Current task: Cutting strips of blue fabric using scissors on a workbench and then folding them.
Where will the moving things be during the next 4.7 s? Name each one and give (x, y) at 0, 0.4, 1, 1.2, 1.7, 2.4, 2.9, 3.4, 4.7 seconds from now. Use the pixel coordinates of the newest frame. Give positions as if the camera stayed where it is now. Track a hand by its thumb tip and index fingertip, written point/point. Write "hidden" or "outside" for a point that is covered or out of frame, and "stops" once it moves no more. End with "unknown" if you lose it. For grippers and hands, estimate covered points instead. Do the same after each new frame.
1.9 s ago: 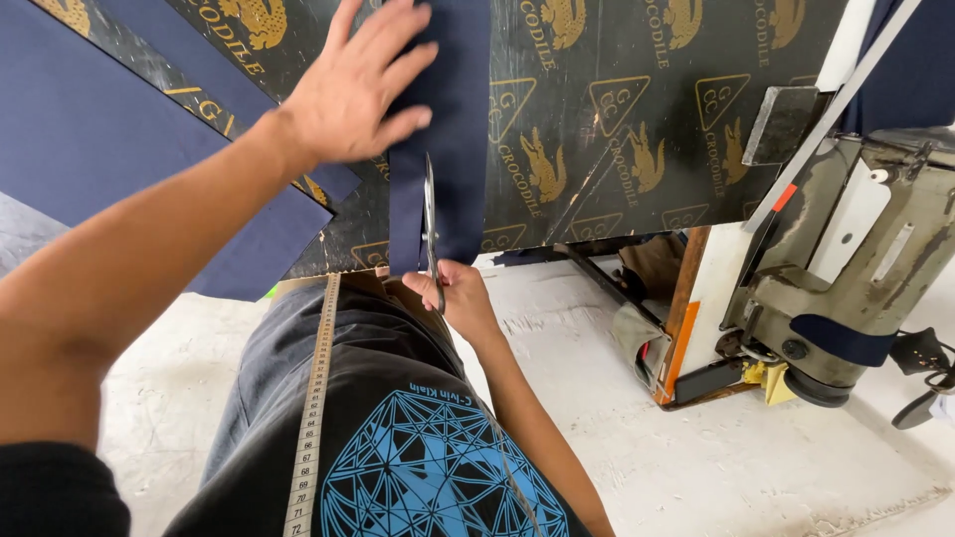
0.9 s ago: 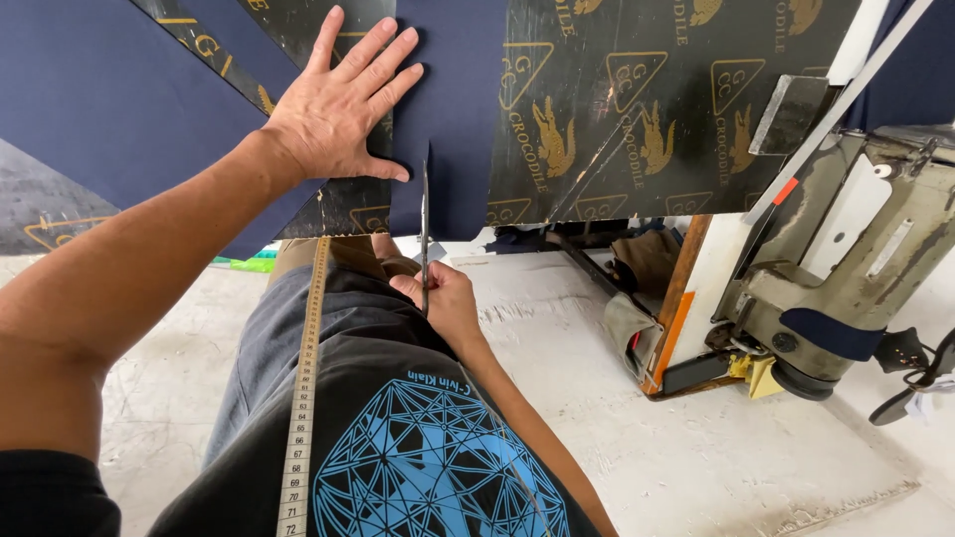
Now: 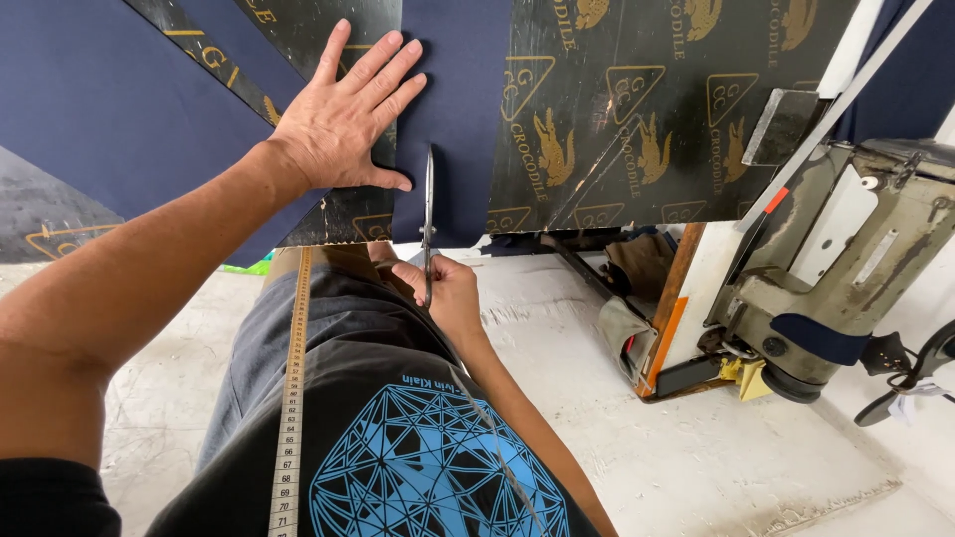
metal tailor scissors: (428, 231) (427, 207) (430, 176) (429, 178) (430, 143) (435, 95) (436, 61) (440, 53) (444, 143)
tapered navy fabric strip: (454, 104) (452, 92) (457, 75) (457, 68) (457, 53) (459, 34) (460, 22) (461, 22) (464, 38)
left hand: (409, 193)/(428, 73) (408, 191)/(422, 70) (414, 182)/(423, 58) (417, 103)/outside (411, 103)/outside (411, 105)/outside (408, 103)/outside (406, 118)/outside (424, 116)/outside
right hand: (397, 267)/(420, 291) (394, 243)/(420, 273) (394, 214)/(422, 248) (395, 216)/(419, 251) (394, 182)/(423, 220) (396, 134)/(438, 175) (395, 101)/(437, 145) (397, 93)/(439, 140) (405, 183)/(440, 219)

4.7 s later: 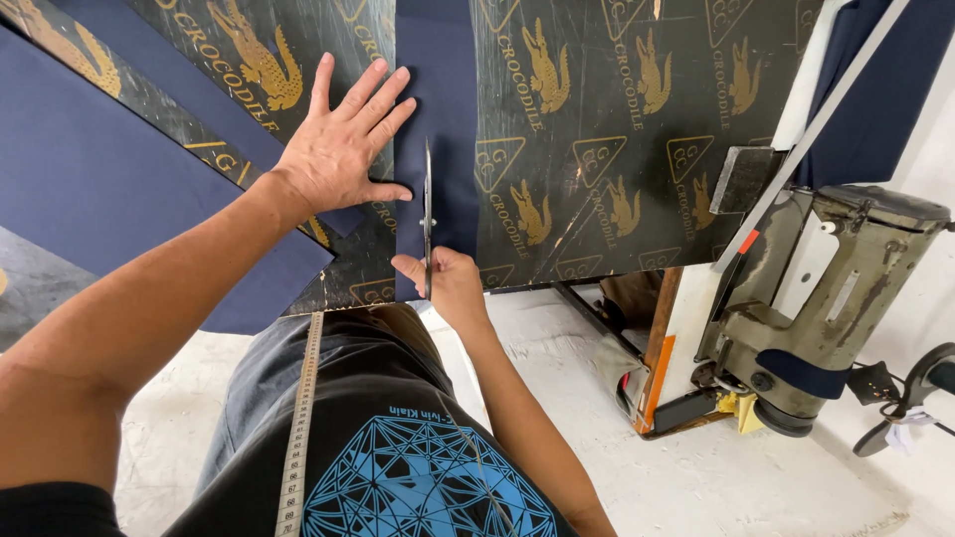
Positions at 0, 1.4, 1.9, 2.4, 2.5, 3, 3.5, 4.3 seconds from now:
metal tailor scissors: (428, 221) (428, 163) (426, 129) (427, 98) (426, 97) (427, 60) (428, 21) outside
tapered navy fabric strip: (442, 134) (449, 121) (449, 123) (450, 120) (449, 118) (452, 115) (447, 128) (451, 146)
left hand: (409, 200)/(417, 99) (413, 106)/(412, 2) (410, 107)/(415, 3) (408, 102)/outside (411, 64)/outside (415, 52)/outside stops
right hand: (395, 258)/(428, 287) (395, 201)/(436, 236) (393, 170)/(430, 210) (393, 140)/(440, 179) (393, 142)/(437, 180) (393, 104)/(440, 147) (391, 69)/(439, 114) (400, 23)/(446, 71)

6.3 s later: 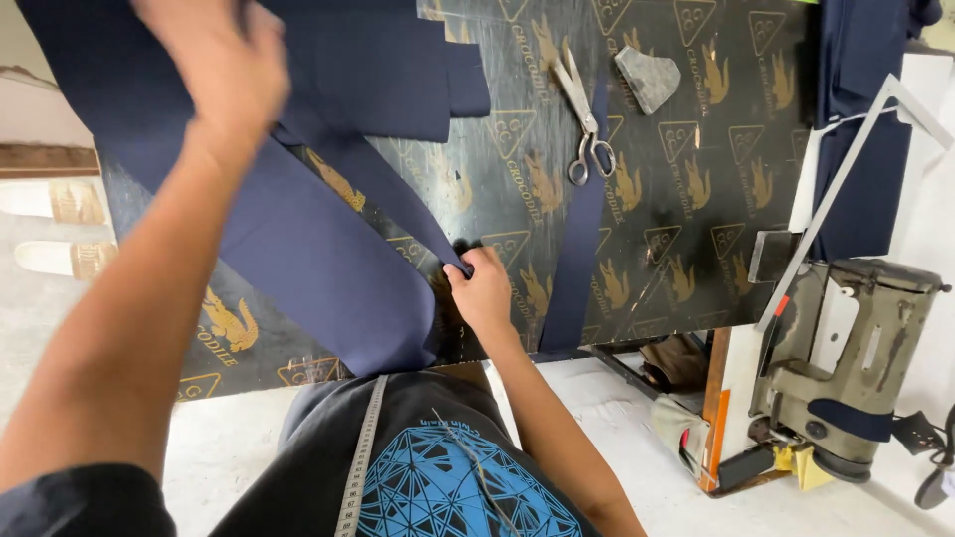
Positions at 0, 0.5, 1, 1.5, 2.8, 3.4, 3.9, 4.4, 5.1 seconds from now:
tapered navy fabric strip: (580, 239) (580, 239) (580, 239) (580, 239) (580, 239) (580, 239) (580, 239) (580, 239) (527, 291)
long narrow navy fabric strip: (380, 186) (670, 301) (762, 324) (795, 279) hidden hidden hidden hidden hidden
wide navy fabric panel: (284, 224) (284, 224) (284, 224) (284, 224) (284, 224) (284, 224) (259, 211) (399, 246) (624, 248)
left hand: (320, 63)/(323, 25) (585, 309)/(557, 313) outside outside/(920, 242) (558, 310)/(545, 293) (530, 285)/(527, 269) (412, 311)/(377, 294) (457, 303)/(447, 285) (534, 310)/(523, 302)
right hand: (447, 267)/(458, 267) (768, 300)/(769, 309) (681, 327)/(669, 328) (811, 329)/(750, 294) (952, 25)/(935, 23) (698, 259)/(707, 248) (554, 320)/(574, 291) (552, 306)/(549, 287) (774, 267)/(781, 262)

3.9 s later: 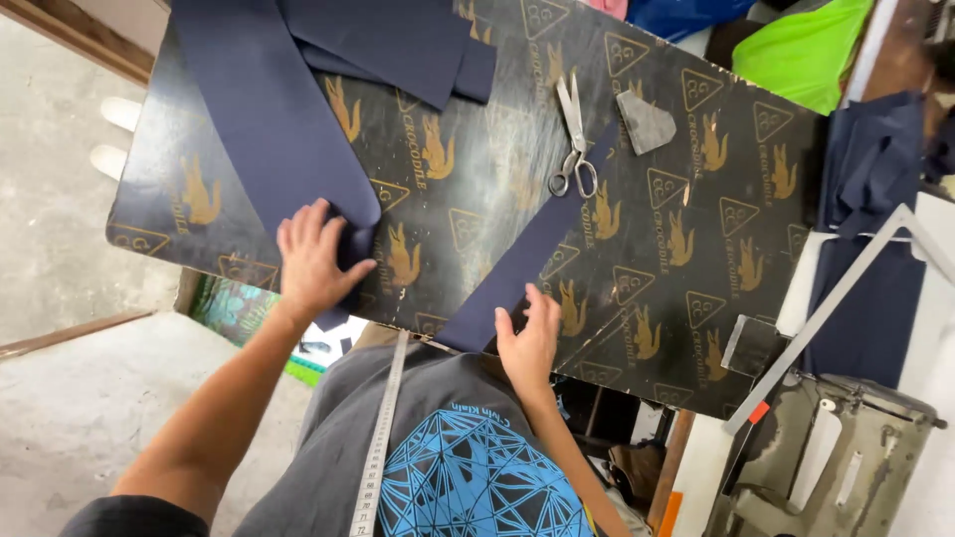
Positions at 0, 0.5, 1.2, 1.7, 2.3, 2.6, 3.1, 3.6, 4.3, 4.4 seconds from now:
tapered navy fabric strip: (530, 251) (530, 251) (495, 300) (488, 263) (617, 282) (629, 288) (564, 290) (533, 281) hidden hidden
wide navy fabric panel: (276, 127) (379, 201) (596, 274) (609, 281) (730, 320) (730, 320) (638, 282) (586, 301) (517, 290) (477, 284)
left hand: (369, 257)/(342, 225) (409, 255)/(404, 232) (488, 308)/(480, 299) (444, 302)/(438, 304) (663, 328)/(645, 350) (666, 302)/(659, 314) (521, 244)/(501, 242) (457, 246)/(452, 235) (366, 226)/(349, 216) (304, 181)/(274, 166)
right hand: (499, 312)/(527, 289) (506, 310)/(512, 294) (743, 332)/(755, 337) (759, 348)/(756, 352) (658, 328)/(637, 302) (679, 318)/(671, 316) (681, 341)/(691, 337) (668, 323)/(690, 311) (657, 312)/(667, 318) (640, 309)/(654, 315)

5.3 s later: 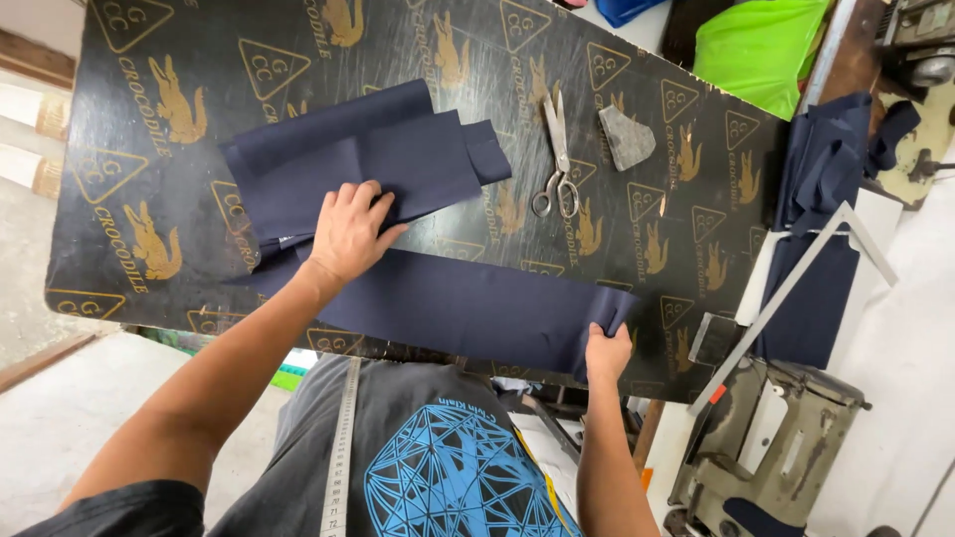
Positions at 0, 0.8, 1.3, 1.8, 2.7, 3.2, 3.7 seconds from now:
wide navy fabric panel: (440, 306) (432, 307) (448, 308) (473, 316) (572, 338) (515, 302) (380, 166)
folded navy fabric with white selvedge: (336, 142) (351, 166) (354, 156) (392, 203) stops
right hand: (594, 326)/(615, 323) (592, 327)/(612, 321) (590, 324)/(611, 319) (610, 332)/(621, 324) (624, 316)/(609, 317) (551, 307)/(565, 294) (484, 168)/(508, 143)

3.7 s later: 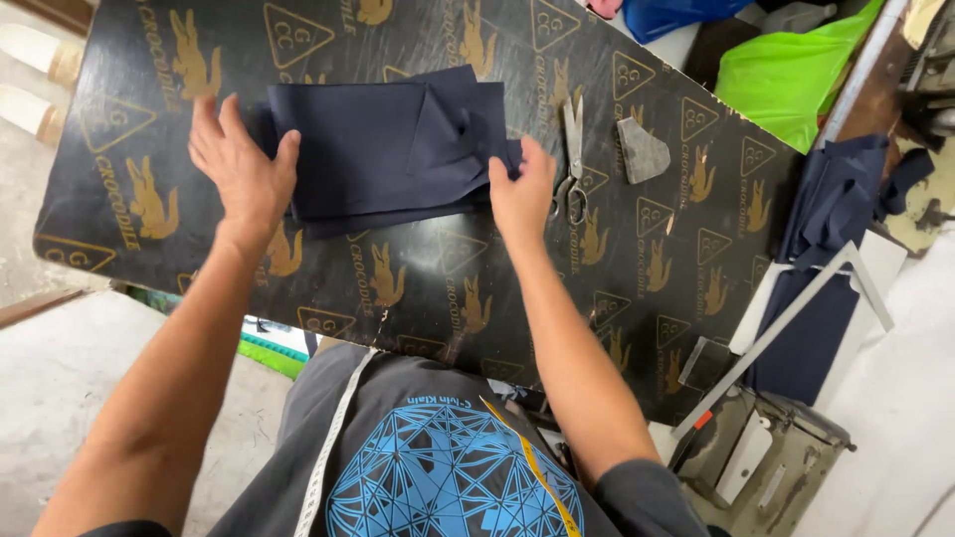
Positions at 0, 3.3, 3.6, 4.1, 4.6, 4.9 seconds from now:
short navy fabric strip: outside outside outside (804, 515) (697, 346) (868, 278)
left hand: (294, 132)/(233, 101) (487, 279)/(473, 265) (541, 314)/(553, 295) (659, 384)/(662, 359) (731, 321)/(716, 312) (679, 294)/(660, 277)
right hand: (496, 160)/(523, 139) outside outside (810, 512)/(833, 524) (735, 369)/(744, 348) (914, 283)/(915, 262)

